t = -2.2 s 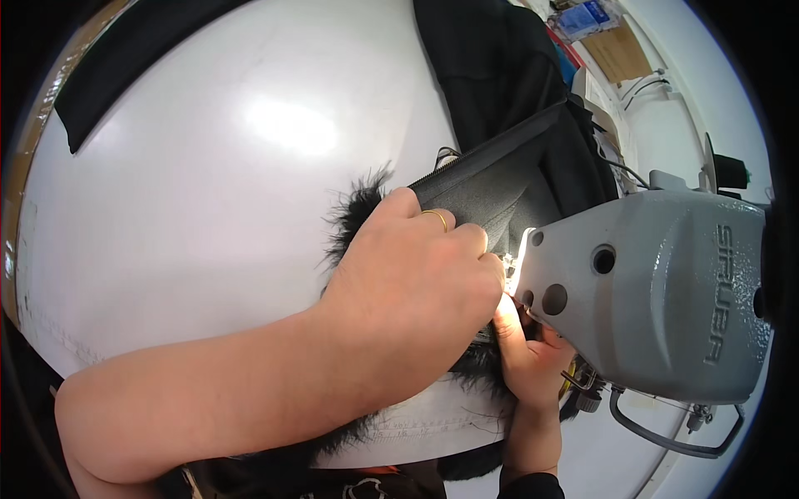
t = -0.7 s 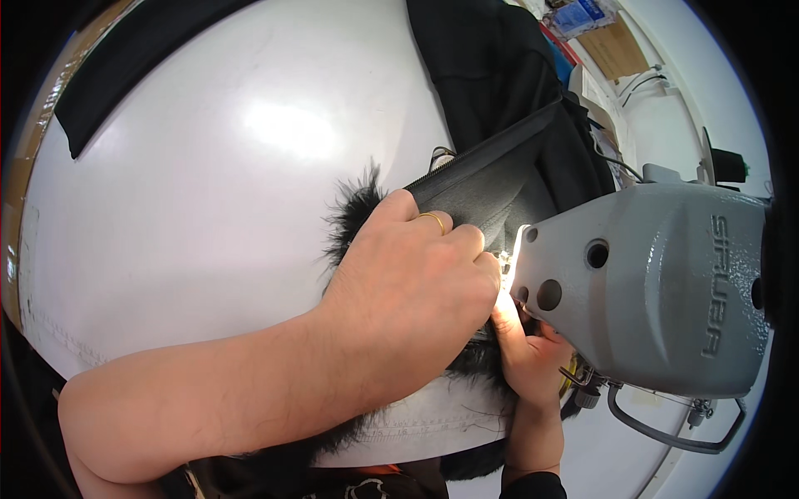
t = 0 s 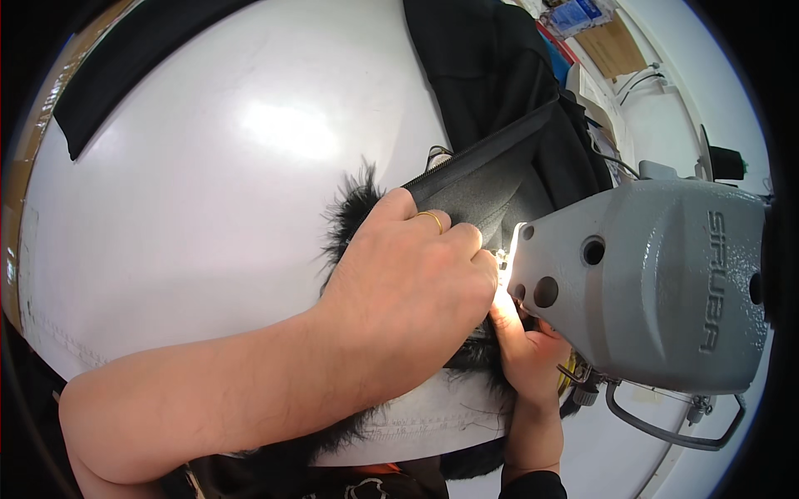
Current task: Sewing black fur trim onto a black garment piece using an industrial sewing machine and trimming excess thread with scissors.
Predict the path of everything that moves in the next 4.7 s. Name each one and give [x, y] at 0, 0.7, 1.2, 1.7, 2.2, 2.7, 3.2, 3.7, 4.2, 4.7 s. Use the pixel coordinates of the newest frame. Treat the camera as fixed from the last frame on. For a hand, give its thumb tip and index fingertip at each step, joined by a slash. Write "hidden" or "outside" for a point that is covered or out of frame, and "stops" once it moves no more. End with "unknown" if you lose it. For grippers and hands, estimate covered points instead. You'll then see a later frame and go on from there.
black garment: [496, 102] [500, 98] [494, 92] [477, 75] [487, 63] [476, 56] [470, 44] [468, 35] [446, 43] [455, 48]
black fur trim strip: [327, 437] [312, 425] [304, 438] [289, 435] [304, 435] [307, 413] [307, 389] [306, 418] [285, 422] [286, 423]
left hand: [449, 289]/[443, 294] [439, 283]/[442, 287] [447, 323]/[460, 308] [447, 322]/[459, 318] [429, 327]/[450, 312] [417, 336]/[438, 326] [396, 254]/[411, 241] [376, 337]/[423, 305] [365, 335]/[407, 301] [372, 328]/[418, 292]
right hand: [497, 296]/[510, 272] [476, 294]/[481, 287] [475, 321]/[481, 305] [454, 313]/[452, 281] [453, 356]/[460, 348] [446, 329]/[446, 298] [432, 331]/[442, 297] [428, 358]/[439, 292] [431, 351]/[435, 295] [443, 340]/[444, 296]

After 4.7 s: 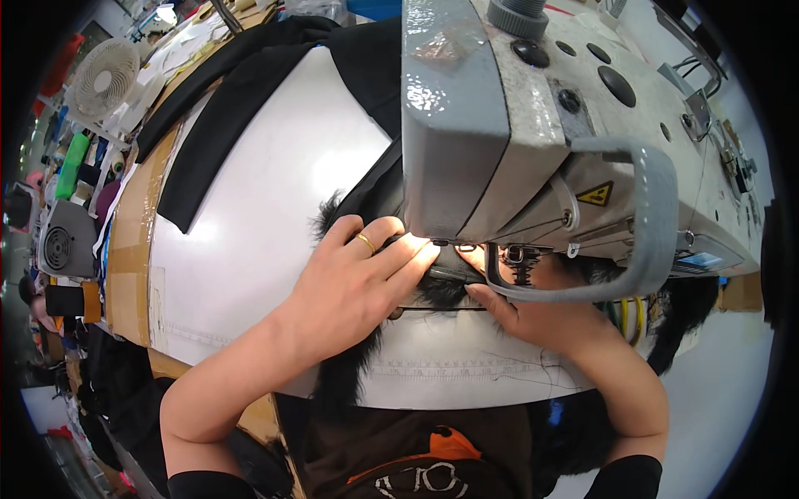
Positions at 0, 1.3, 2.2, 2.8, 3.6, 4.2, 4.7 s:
black fur trim strip: [342, 372] [344, 360] [343, 359] [327, 383] [322, 376] [333, 372] [336, 372]
left hand: [395, 289]/[420, 253] [398, 286]/[416, 253] [397, 272]/[417, 249] [385, 298]/[411, 266] [375, 283]/[398, 255] [394, 280]/[419, 249] [402, 277]/[417, 252]
right hand: [482, 298]/[479, 261] [475, 293]/[481, 270] [472, 286]/[476, 258] [483, 290]/[465, 265] [511, 282]/[470, 262] [530, 291]/[532, 282] [529, 281]/[494, 246]

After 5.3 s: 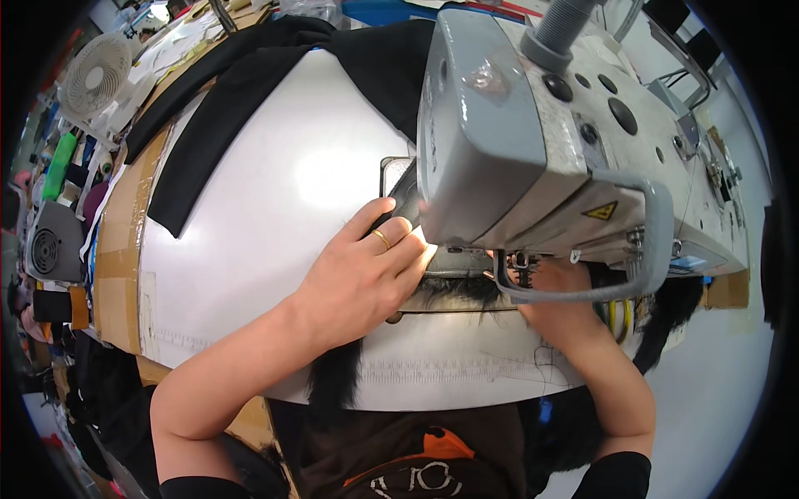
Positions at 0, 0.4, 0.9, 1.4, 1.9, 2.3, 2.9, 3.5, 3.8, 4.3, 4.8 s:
black garment: [386, 75] [386, 71] [384, 79] [381, 81] [372, 73] [375, 71] [379, 72] [384, 73] [386, 72] [377, 67] [371, 62]
black fur trim strip: [335, 372] [336, 368] [334, 380] [327, 382] [331, 376] [336, 367] [336, 366] [340, 369] [340, 367] [328, 363] [321, 358]
left hand: [401, 278]/[416, 255] [397, 279]/[415, 256] [398, 292]/[417, 267] [385, 299]/[403, 272] [394, 289]/[411, 266] [399, 274]/[416, 255] [405, 275]/[417, 255] [408, 275]/[415, 259] [406, 274]/[416, 259] [386, 269]/[403, 241] [382, 275]/[403, 257]
right hand: [519, 283]/[508, 271] [516, 288]/[514, 274] [534, 289]/[514, 279] [491, 297]/[458, 270] [507, 292]/[471, 266] [513, 282]/[481, 255] [519, 291]/[501, 275] [516, 287]/[492, 268] [514, 284]/[488, 267] [494, 291]/[455, 266] [487, 291]/[444, 266]

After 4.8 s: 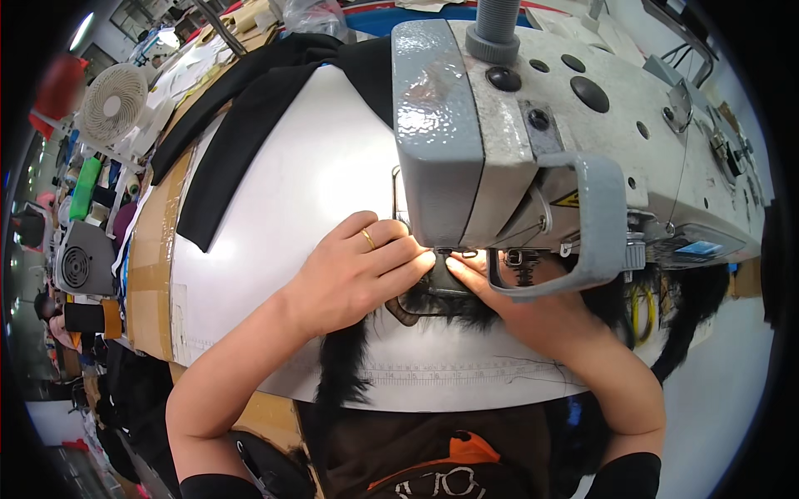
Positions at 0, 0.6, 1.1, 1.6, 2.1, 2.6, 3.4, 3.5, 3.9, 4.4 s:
black fur trim strip: [342, 362] [350, 368] [356, 365] [353, 356] [352, 350] [353, 356] [359, 362] [359, 362] [364, 362] [377, 354]
green and yellow scissors: [640, 311] [640, 311] [640, 311] [640, 311] [640, 311] [640, 311] [640, 311] [640, 311] [640, 311] [631, 324]
left hand: [398, 281]/[418, 263] [409, 287]/[423, 271] [405, 285]/[431, 261] [412, 280]/[438, 258] [410, 273]/[433, 260] [412, 276]/[432, 259] [410, 280]/[424, 260] [411, 278]/[430, 256] [409, 287]/[437, 267] [422, 258]/[421, 254]
right hand: [506, 292]/[462, 269] [512, 295]/[507, 285] [521, 291]/[488, 264] [513, 280]/[507, 266] [529, 287]/[506, 268] [518, 277]/[521, 276] [521, 277]/[526, 281] [522, 278]/[528, 282] [526, 289]/[484, 267] [640, 324]/[653, 298]

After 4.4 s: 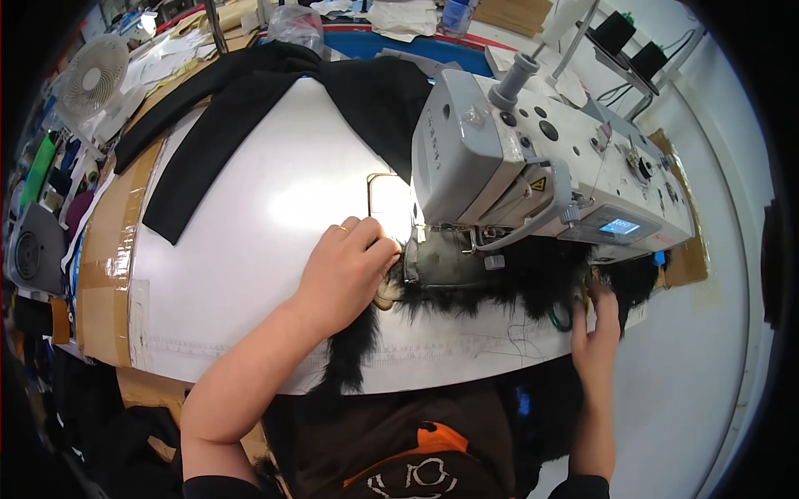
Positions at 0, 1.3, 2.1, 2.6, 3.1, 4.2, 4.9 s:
black fur trim strip: [351, 347] [338, 339] [317, 328] [292, 332] [517, 338] [610, 318] [610, 318]
green and yellow scissors: [572, 306] [423, 333] [428, 362] [568, 345] [579, 297] stops
left hand: [390, 257]/[390, 252] [376, 254]/[370, 245] [342, 218]/[339, 208] [314, 243]/[310, 234] [532, 348]/[541, 327] [523, 417]/[530, 392] [372, 249]/[400, 245]
right hand: [579, 306]/[588, 283] [422, 327]/[396, 320] [427, 378]/[415, 353] [562, 360]/[574, 329] [524, 376]/[522, 352] [662, 244]/[666, 239] [409, 355]/[416, 313]

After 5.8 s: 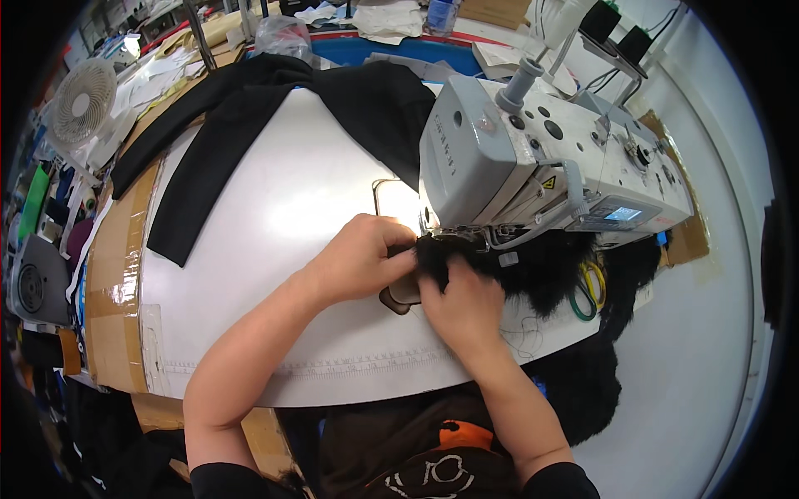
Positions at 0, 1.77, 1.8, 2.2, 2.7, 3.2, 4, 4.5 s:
left hand: [408, 258]/[409, 253] [401, 262]/[419, 253] [400, 264]/[419, 254] [407, 272]/[417, 259] [405, 276]/[416, 263] [409, 274]/[420, 262] [408, 298]/[419, 273] [402, 300]/[419, 270]
right hand: [425, 275]/[441, 266] [450, 283]/[455, 271] [450, 288]/[455, 275] [459, 293]/[447, 266] [450, 271]/[443, 260] [455, 279]/[444, 263] [458, 295]/[440, 267] [465, 303]/[441, 272]

